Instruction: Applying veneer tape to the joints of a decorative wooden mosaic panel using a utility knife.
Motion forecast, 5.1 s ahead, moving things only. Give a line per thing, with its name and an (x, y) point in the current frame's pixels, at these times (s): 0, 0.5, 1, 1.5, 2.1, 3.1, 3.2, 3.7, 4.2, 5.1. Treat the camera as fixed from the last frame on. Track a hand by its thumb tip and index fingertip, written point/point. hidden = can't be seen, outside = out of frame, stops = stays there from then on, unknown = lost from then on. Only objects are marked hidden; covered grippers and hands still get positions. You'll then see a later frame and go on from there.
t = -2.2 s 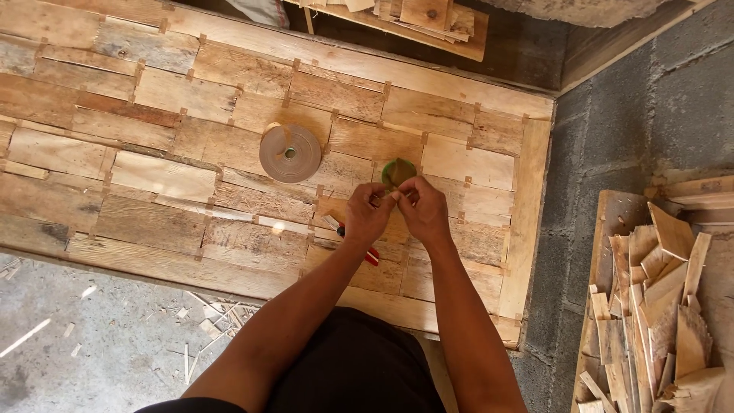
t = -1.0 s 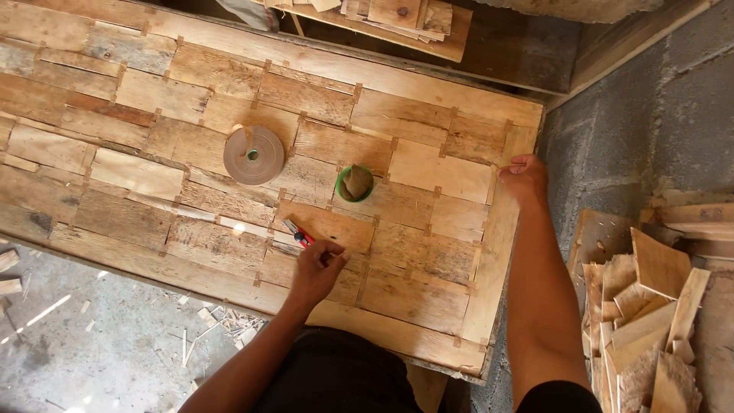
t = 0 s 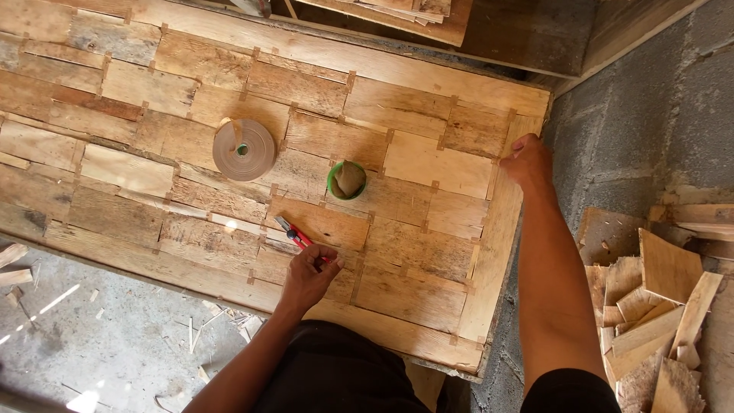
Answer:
short strip of brown tape: (331, 260) (329, 261) (329, 261) (330, 261) (342, 241) (345, 206) (343, 202) (316, 197) (250, 215) (348, 182)
left hand: (341, 262)/(335, 258) (339, 262)/(333, 259) (337, 264)/(330, 258) (337, 263)/(332, 260) (347, 249)/(346, 238) (324, 229)/(318, 186) (328, 221)/(330, 201) (308, 200)/(316, 195) (246, 198)/(263, 196) (316, 192)/(322, 190)
right hand: (500, 164)/(516, 148) (498, 159)/(515, 151) (496, 159)/(517, 155) (502, 172)/(512, 172) (505, 179)/(516, 179) (355, 208)/(356, 210) (353, 202)/(352, 203) (318, 201)/(317, 200) (248, 228)/(226, 225) (354, 181)/(356, 186)

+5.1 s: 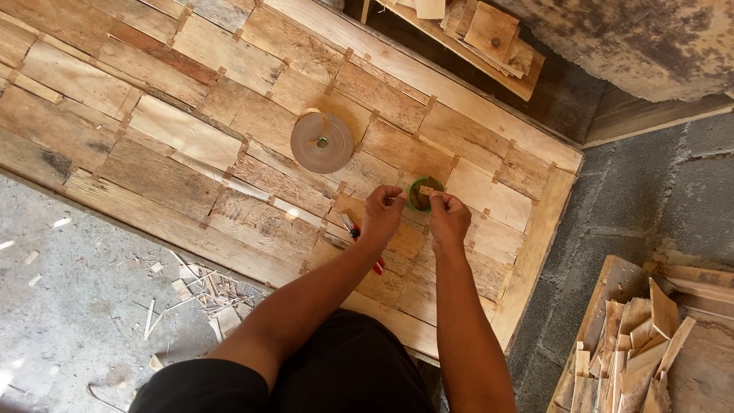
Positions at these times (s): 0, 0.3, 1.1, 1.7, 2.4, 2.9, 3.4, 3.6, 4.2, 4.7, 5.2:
short strip of brown tape: (427, 190) (429, 191) (436, 197) (433, 196) (430, 192) (428, 193) (445, 225) (472, 238) (525, 248) (519, 249) (513, 244)
left hand: (405, 193)/(403, 192) (433, 194)/(401, 180) (421, 183)/(406, 171) (431, 196)/(429, 185) (426, 193)/(418, 182) (420, 195)/(413, 184) (446, 224)/(441, 210) (470, 236)/(465, 215) (496, 259)/(514, 230) (498, 258)/(516, 228) (489, 255)/(514, 230)
right hand: (434, 192)/(432, 195) (436, 192)/(434, 195) (445, 198)/(442, 201) (439, 196)/(437, 198) (447, 194)/(454, 183) (441, 188)/(454, 183) (453, 225)/(450, 226) (480, 237)/(479, 238) (527, 249)/(526, 250) (519, 250)/(522, 247) (520, 253)/(525, 233)

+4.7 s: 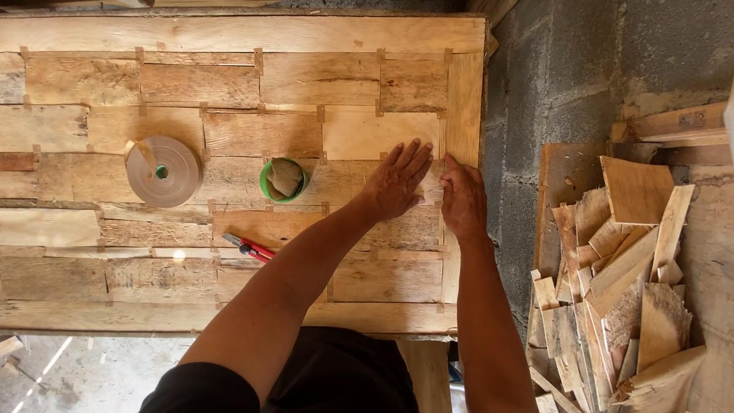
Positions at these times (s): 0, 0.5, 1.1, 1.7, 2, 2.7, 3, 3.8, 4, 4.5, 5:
short strip of brown tape: (443, 180) (435, 176) (441, 180) (441, 159) (441, 158) (441, 158) (441, 159) (443, 154) (440, 154) (435, 153) (434, 152)
left hand: (424, 200)/(432, 154) (410, 202)/(431, 157) (409, 200)/(438, 154) (405, 159)/(442, 134) (407, 157)/(441, 141) (408, 161)/(435, 159) (406, 160)/(433, 161) (404, 165)/(432, 159) (404, 160)/(434, 159) (411, 155)/(445, 133) (407, 160)/(433, 132)
right hand: (443, 181)/(445, 176) (449, 182)/(445, 156) (443, 180)/(442, 173) (444, 155)/(445, 159) (446, 155)/(448, 161) (445, 157)/(447, 161) (444, 159)/(446, 159) (449, 150)/(460, 158) (446, 152)/(458, 159) (429, 155)/(456, 155) (435, 152)/(453, 159)

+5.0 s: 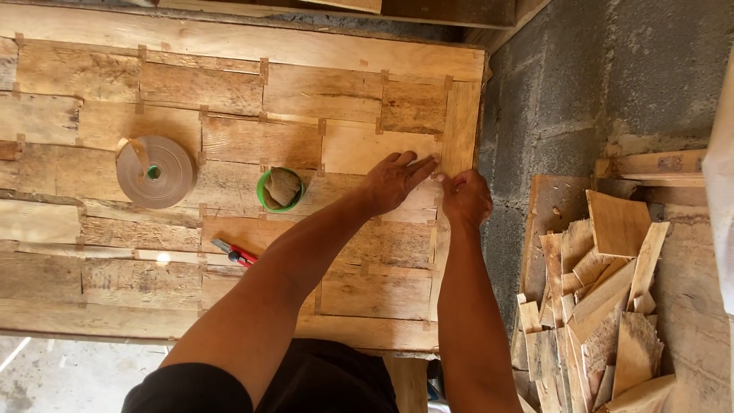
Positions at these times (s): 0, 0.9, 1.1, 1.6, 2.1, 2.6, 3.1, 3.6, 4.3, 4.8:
left hand: (411, 183)/(439, 159) (400, 195)/(401, 157) stops
right hand: (438, 177)/(455, 185) (470, 132)/(445, 135) (477, 135)/(452, 136) (463, 135)/(440, 136) (475, 83)/(445, 91) (505, 81)/(473, 82) (501, 79)/(466, 83) (496, 88)/(461, 92) (471, 133)/(444, 136) (467, 183)/(441, 180)

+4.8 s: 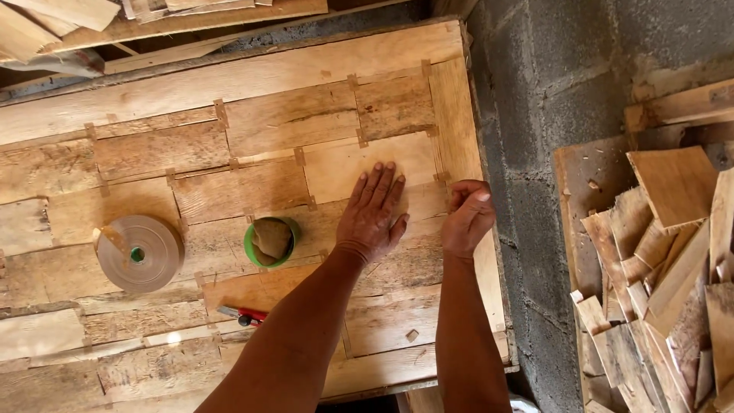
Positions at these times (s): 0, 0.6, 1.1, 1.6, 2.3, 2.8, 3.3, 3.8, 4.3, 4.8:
red utility knife: (245, 315) (245, 315) (245, 315) (245, 315) (245, 315) (242, 337) (234, 339) (184, 325) (127, 301) (124, 306)
left hand: (406, 210)/(401, 171) (412, 217)/(400, 174) (411, 215)/(399, 173) (415, 225)/(399, 173) (245, 364)/(245, 361) (125, 329)/(134, 334) (108, 271)/(100, 272) (97, 273)/(97, 260) (99, 309)/(97, 291) (98, 318)/(98, 302)
right hand: (485, 189)/(453, 190) (549, 257)/(507, 255) (507, 264)/(478, 257) (491, 255)/(484, 252) (344, 325)/(350, 320) (252, 363)/(246, 338) (244, 366)/(240, 342) (190, 352)/(188, 339) (129, 314)/(128, 303) (130, 320)/(121, 308)

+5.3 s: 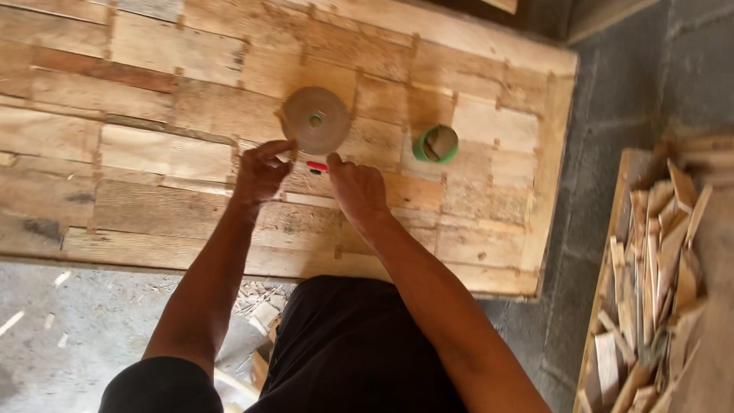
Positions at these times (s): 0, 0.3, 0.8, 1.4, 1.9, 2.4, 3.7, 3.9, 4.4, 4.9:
red utility knife: (318, 168) (335, 175) (338, 172) (324, 173) (352, 200) (385, 212) stops
roll of brown veneer tape: (315, 119) (320, 117) (318, 120) (321, 125) (327, 129) stops
strip of brown veneer tape: hidden hidden hidden hidden (295, 194) (364, 212) (461, 194) (463, 193) (465, 166) (457, 151)
left hand: (292, 163)/(294, 142) (291, 165)/(291, 141) (297, 175)/(299, 157) (299, 176)/(303, 159) (300, 189)/(272, 169) (367, 213)/(365, 201) (454, 182)/(453, 189) (449, 185)/(448, 191) (451, 162)/(455, 169) (449, 148)/(431, 153)
right hand: (341, 173)/(339, 163) (359, 183)/(360, 168) (359, 177)/(360, 163) (352, 181)/(348, 165) (365, 208)/(371, 199) (396, 213)/(398, 202) (475, 200)/(491, 172) (471, 198)/(474, 182) (477, 166)/(475, 160) (465, 154)/(480, 143)

